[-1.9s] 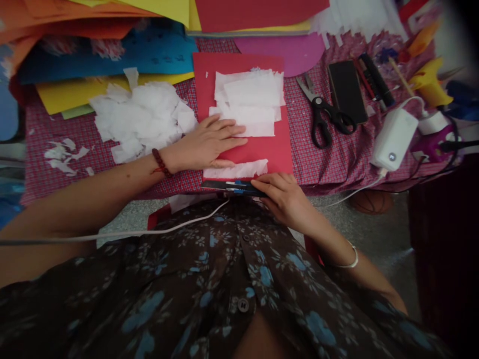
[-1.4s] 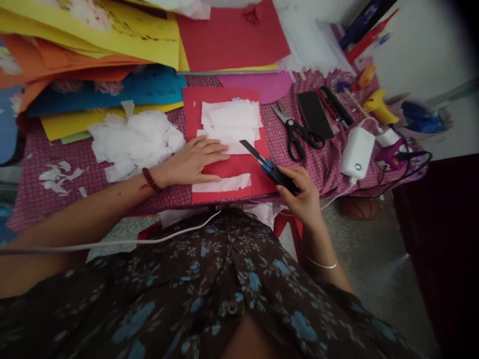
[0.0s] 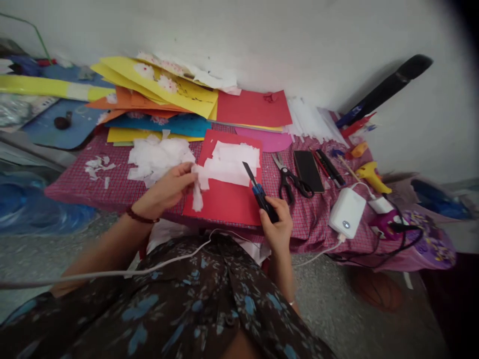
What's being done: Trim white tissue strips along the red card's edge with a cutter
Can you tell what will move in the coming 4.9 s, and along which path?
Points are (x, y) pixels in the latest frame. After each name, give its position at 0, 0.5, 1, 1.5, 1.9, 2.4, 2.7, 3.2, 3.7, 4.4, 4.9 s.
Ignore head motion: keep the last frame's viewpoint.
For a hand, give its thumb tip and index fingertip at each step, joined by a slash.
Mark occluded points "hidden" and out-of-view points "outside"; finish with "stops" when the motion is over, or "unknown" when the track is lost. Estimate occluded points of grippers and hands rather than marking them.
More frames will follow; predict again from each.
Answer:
blue and black utility cutter: (260, 196) (255, 199) (272, 197) (271, 191) (273, 190) (271, 185) (274, 191) (274, 191) (274, 191) (274, 191) (278, 194)
narrow crumpled white tissue strip: (199, 185) (231, 124) (235, 119) (227, 121) stops
long white tissue strip: hidden hidden hidden (231, 172) (230, 171) (229, 184) (219, 202) (218, 204) (218, 204) (219, 206) (206, 195)
left hand: (203, 176)/(199, 175) (236, 120)/(237, 116) (232, 135)/(236, 130) (210, 179)/(211, 182) (216, 177)/(224, 183) (219, 187)/(216, 191) (214, 209)/(213, 212) (216, 212)/(213, 212) (216, 215)/(219, 207) (204, 201)/(211, 189) (195, 188)/(195, 183)
right hand: (263, 208)/(263, 199) (261, 210)/(261, 198) (269, 205)/(273, 195) (266, 202)/(271, 194) (269, 200)/(273, 190) (264, 207)/(264, 191) (238, 216)/(229, 204) (246, 217)/(242, 212) (239, 221)/(237, 215) (276, 214)/(271, 209) (281, 211)/(285, 193)

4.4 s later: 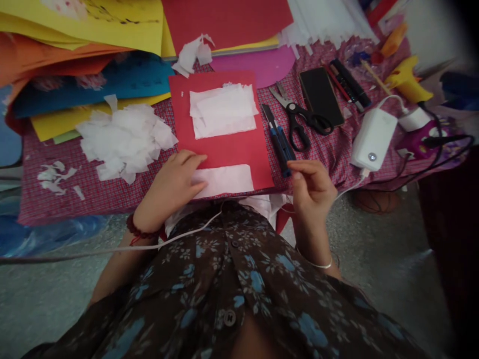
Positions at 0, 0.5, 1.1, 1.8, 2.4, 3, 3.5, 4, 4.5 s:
blue and black utility cutter: (279, 143) (286, 145) (269, 174) (266, 177) (257, 176) (254, 177) (252, 178) (280, 173) (275, 172)
long white tissue strip: (221, 181) (201, 172) (202, 172) (205, 172) (206, 173) (207, 174) (202, 175) (230, 171) (220, 171)
left hand: (202, 180)/(205, 163) (185, 169)/(184, 162) (223, 197)/(226, 161) (213, 162)/(217, 145) (216, 163)/(220, 146) (217, 164)/(221, 147) (210, 165)/(207, 164) (240, 162)/(232, 165) (227, 163)/(224, 165)
right hand: (291, 172)/(284, 168) (294, 164)/(295, 142) (276, 187)/(270, 169) (279, 183)/(270, 166) (274, 180)/(266, 171) (276, 178)/(258, 172) (273, 181)/(255, 173) (301, 178)/(286, 166) (297, 176)/(281, 165)

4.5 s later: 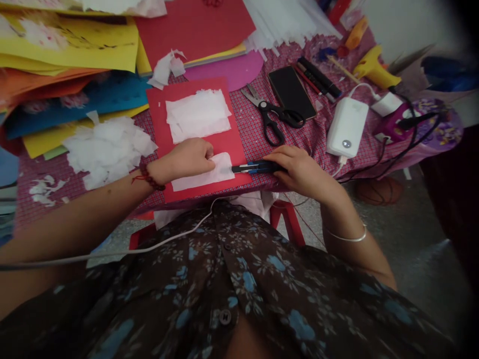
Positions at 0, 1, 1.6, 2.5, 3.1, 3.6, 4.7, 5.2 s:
blue and black utility cutter: (253, 168) (263, 176) (259, 171) (261, 179) (264, 180) (262, 175) (254, 182) (254, 180)
long white tissue strip: (203, 173) (216, 180) stops
left hand: (207, 164)/(205, 166) (244, 154)/(250, 133) (245, 153)/(252, 134) (245, 155)/(252, 135) (243, 147)/(249, 128) (226, 162)/(237, 140) stops
right hand: (275, 170)/(259, 161) (281, 178)/(265, 168) (277, 174)/(260, 163) (275, 182)/(258, 171) (280, 183)/(263, 173) (280, 178)/(260, 168) (268, 184)/(249, 177) (269, 183)/(250, 172)

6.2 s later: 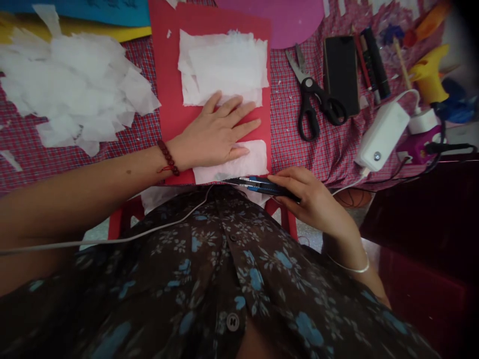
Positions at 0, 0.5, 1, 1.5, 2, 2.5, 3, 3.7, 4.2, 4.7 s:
blue and black utility cutter: (259, 185) (258, 184) (253, 177) (238, 176) (247, 186) (234, 180) (243, 188) (290, 138) (295, 144) (295, 144)
left hand: (247, 149)/(263, 125) (229, 140)/(239, 110) (226, 150)/(242, 123) (227, 150)/(242, 123) (226, 150)/(242, 124) (227, 148)/(240, 122) (227, 150)/(238, 123) (225, 149)/(239, 123) (225, 146)/(235, 121) (217, 182)/(227, 171)
right hand: (276, 194)/(263, 179) (277, 193)/(261, 178) (272, 184)/(254, 171) (259, 177)/(236, 168) (265, 193)/(247, 178) (256, 185)/(240, 174) (264, 196)/(248, 180) (294, 159)/(297, 139) (246, 177)/(239, 165) (243, 175)/(240, 158)

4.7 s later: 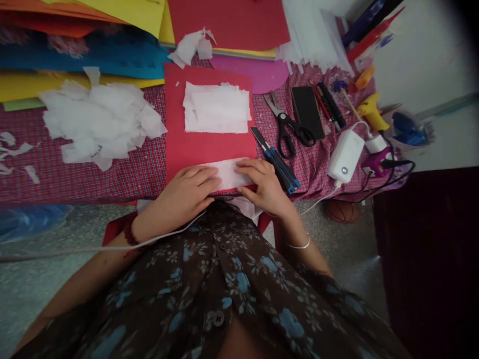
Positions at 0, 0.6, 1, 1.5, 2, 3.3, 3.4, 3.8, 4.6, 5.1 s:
long white tissue strip: (224, 175) (220, 174) (218, 170) (172, 151) (170, 151) (221, 156) (217, 163) (192, 172) (214, 168) (214, 169)
white tissue strip: hidden hidden (220, 183) (214, 178) (223, 111) (210, 74) stops
left hand: (213, 193)/(221, 184) (206, 180)/(208, 175) (196, 170)/(195, 176) (134, 156)/(132, 166) (143, 168)/(141, 157) (215, 194)/(216, 201) (206, 190)/(205, 199) (163, 178)/(160, 185) (185, 176)/(185, 181) (188, 175)/(188, 156)
right hand: (235, 188)/(232, 173) (242, 173)/(240, 177) (244, 165)/(243, 165) (232, 178)/(226, 170) (243, 113)/(243, 115) (239, 180)/(241, 144) (238, 179)/(230, 148) (222, 180)/(204, 156) (246, 176)/(239, 177) (243, 169)/(241, 173)

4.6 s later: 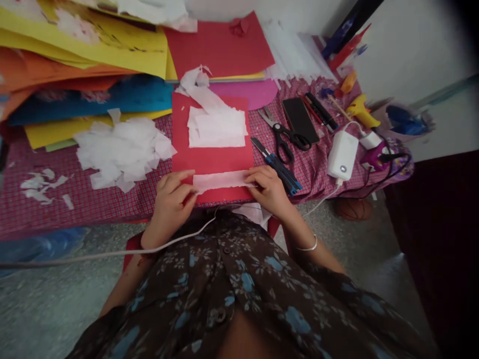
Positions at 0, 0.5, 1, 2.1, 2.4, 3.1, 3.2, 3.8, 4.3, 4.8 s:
left hand: (196, 191)/(197, 195) (198, 189)/(197, 172) (201, 187)/(199, 170) (197, 184)/(199, 172) (197, 184)/(199, 173) (194, 182)/(198, 169) (209, 188)/(213, 172) (238, 207)/(241, 180) (216, 207)/(216, 181) (197, 206)/(195, 186)
right hand: (251, 185)/(245, 187) (248, 179)/(246, 183) (246, 177)/(252, 186) (248, 179)/(249, 181) (251, 178)/(249, 178) (256, 179)/(245, 170) (256, 178)/(245, 170) (248, 186)/(240, 177) (242, 191)/(231, 183) (240, 190)/(230, 184)

